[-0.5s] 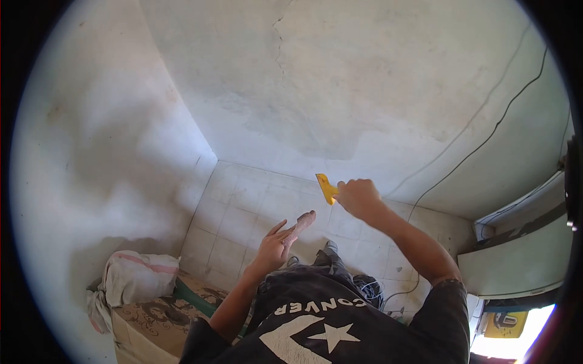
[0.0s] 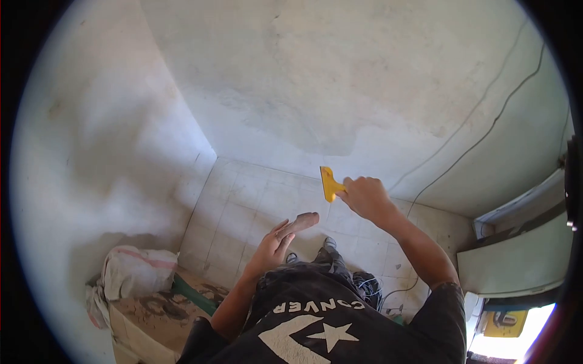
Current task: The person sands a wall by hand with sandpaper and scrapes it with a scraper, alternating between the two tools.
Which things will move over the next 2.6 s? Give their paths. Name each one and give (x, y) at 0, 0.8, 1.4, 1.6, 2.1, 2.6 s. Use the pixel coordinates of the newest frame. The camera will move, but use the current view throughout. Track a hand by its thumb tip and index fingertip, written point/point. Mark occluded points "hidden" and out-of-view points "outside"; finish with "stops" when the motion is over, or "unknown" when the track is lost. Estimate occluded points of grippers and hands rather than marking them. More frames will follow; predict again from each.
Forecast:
yellow scraper: (332, 186) (325, 197) (294, 214) (317, 190) (315, 182) (313, 178)
brown sandpaper: (299, 225) (283, 214) (267, 202) (265, 201) (269, 195) (270, 193)
left hand: (291, 234)/(294, 225) (278, 224)/(287, 216) (264, 213)/(275, 206) (260, 206)/(272, 198) (262, 202)/(272, 198) (263, 199)/(274, 193)
right hand: (334, 198)/(346, 194) (323, 210)/(338, 209) (307, 216)/(322, 213) (315, 204)/(327, 204) (312, 199)/(326, 200) (311, 194)/(326, 196)

